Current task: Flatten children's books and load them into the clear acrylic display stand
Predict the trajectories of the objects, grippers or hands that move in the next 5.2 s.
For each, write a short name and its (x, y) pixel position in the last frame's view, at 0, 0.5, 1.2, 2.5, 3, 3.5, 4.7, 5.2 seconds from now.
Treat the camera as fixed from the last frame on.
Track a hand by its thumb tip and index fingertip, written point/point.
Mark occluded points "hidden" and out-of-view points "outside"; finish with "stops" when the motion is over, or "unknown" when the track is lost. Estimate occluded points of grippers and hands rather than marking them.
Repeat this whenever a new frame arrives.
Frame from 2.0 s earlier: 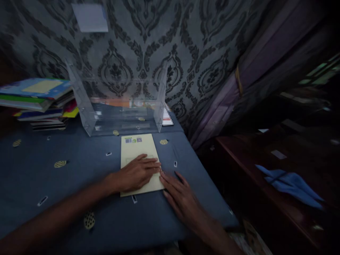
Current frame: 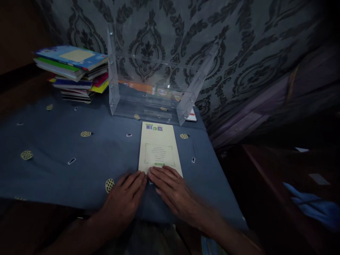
cream and green children's book: (159, 149) (159, 148) (160, 150) (158, 152) (158, 152) (158, 151) (156, 207) (160, 206)
left hand: (138, 192)/(147, 180) (143, 189)/(150, 179) (143, 163)/(149, 155) (145, 132)/(147, 125) (145, 132)/(148, 125) (156, 132)/(161, 127) (158, 173)/(166, 162) (163, 173)/(167, 164)
right hand: (157, 189)/(144, 175) (146, 167)/(135, 159) (143, 139)/(135, 134) (165, 135)/(162, 125) (169, 136)/(165, 126) (169, 136)/(166, 126) (179, 237)/(175, 193) (185, 215)/(178, 202)

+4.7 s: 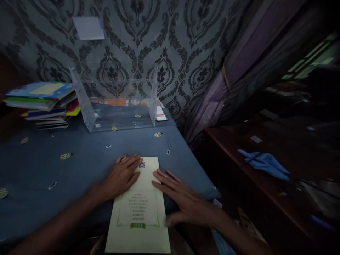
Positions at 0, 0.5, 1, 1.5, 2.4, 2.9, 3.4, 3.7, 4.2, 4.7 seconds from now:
cream and green children's book: (139, 200) (140, 197) (140, 143) (142, 154) (142, 155) (142, 155) (142, 155) (141, 154) stops
left hand: (138, 171)/(144, 160) (140, 169)/(144, 161) (118, 138)/(125, 133) (125, 147)/(127, 142) (127, 141)/(130, 135) (134, 140)/(138, 134) (146, 137)/(151, 133) (146, 137)/(152, 133) (148, 138)/(153, 134) (151, 149)/(158, 145)
right hand: (164, 221)/(153, 182) (161, 197)/(151, 186) (154, 137)/(155, 143) (153, 146)/(156, 145) (136, 143)/(134, 134) (149, 133)/(144, 131) (151, 136)/(145, 130) (153, 149)/(147, 140) (159, 168)/(150, 155) (161, 175)/(153, 164)

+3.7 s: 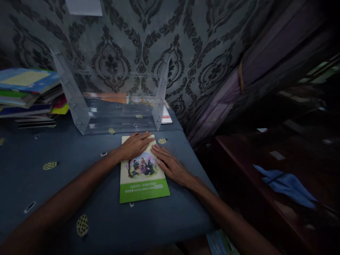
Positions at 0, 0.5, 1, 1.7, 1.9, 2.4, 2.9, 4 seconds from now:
left hand: (147, 144)/(154, 138) (150, 145)/(155, 140) (154, 160)/(161, 155) (161, 207)/(168, 190) (156, 216)/(162, 196) (124, 224)/(132, 203) (128, 216)/(131, 202) (126, 149)/(129, 141)
right hand: (156, 161)/(149, 149) (163, 187)/(153, 171) (166, 196)/(156, 183) (174, 210)/(164, 196) (174, 210)/(164, 196) (167, 209)/(156, 196) (126, 182)/(114, 174) (143, 144)/(137, 136)

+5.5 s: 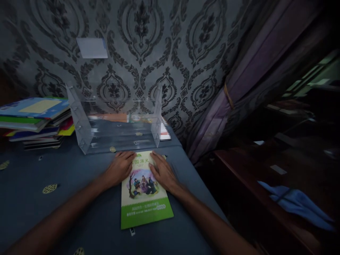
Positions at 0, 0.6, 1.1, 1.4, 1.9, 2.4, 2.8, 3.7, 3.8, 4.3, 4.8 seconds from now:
cream and green children's book: (143, 185) (142, 186) (138, 187) (138, 188) (130, 189) (129, 191) (129, 190) (130, 191) (130, 192) (133, 191) (137, 182)
left hand: (130, 162)/(137, 156) (146, 159)/(153, 154) (147, 160)/(157, 156) (148, 162)/(157, 158) (161, 179)/(157, 172) (159, 177)/(156, 175) (160, 175)/(156, 176) (160, 172)/(155, 176) (160, 172)/(155, 177) (154, 187)/(157, 171) (147, 167)/(148, 156)
right hand: (151, 164)/(149, 154) (154, 162)/(149, 153) (158, 158)/(152, 149) (158, 158)/(153, 150) (163, 162)/(158, 157) (166, 162)/(160, 158) (168, 160)/(161, 154) (167, 160)/(160, 155) (167, 161)/(160, 155) (161, 164)/(155, 162) (150, 155)/(144, 150)

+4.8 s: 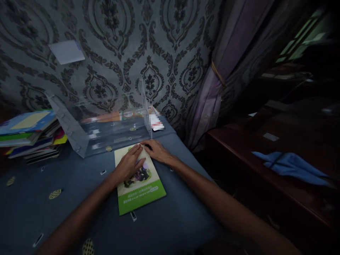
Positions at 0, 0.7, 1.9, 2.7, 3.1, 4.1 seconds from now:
left hand: (143, 159)/(143, 148) (153, 198)/(154, 184) (153, 197)/(155, 185) (141, 152)/(146, 145) (140, 151)/(144, 144) (121, 157)/(124, 150)
right hand: (145, 147)/(139, 144) (154, 168)/(145, 163) (159, 194)/(153, 180) (157, 194)/(150, 177) (142, 157)/(140, 147) (143, 170)/(141, 157)

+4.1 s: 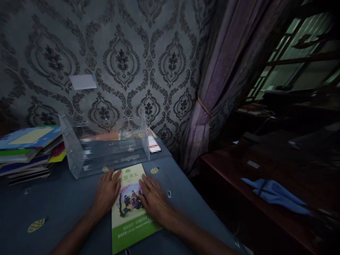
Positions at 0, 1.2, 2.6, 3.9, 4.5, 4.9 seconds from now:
left hand: (117, 180)/(120, 171) (133, 179)/(137, 170) (142, 185)/(147, 177) outside/(131, 249) outside/(129, 242) (119, 212)/(119, 193)
right hand: (140, 195)/(138, 180) (141, 204)/(137, 187) (153, 234)/(153, 197) (150, 237)/(141, 213) (125, 185)/(122, 174) (139, 193)/(136, 179)

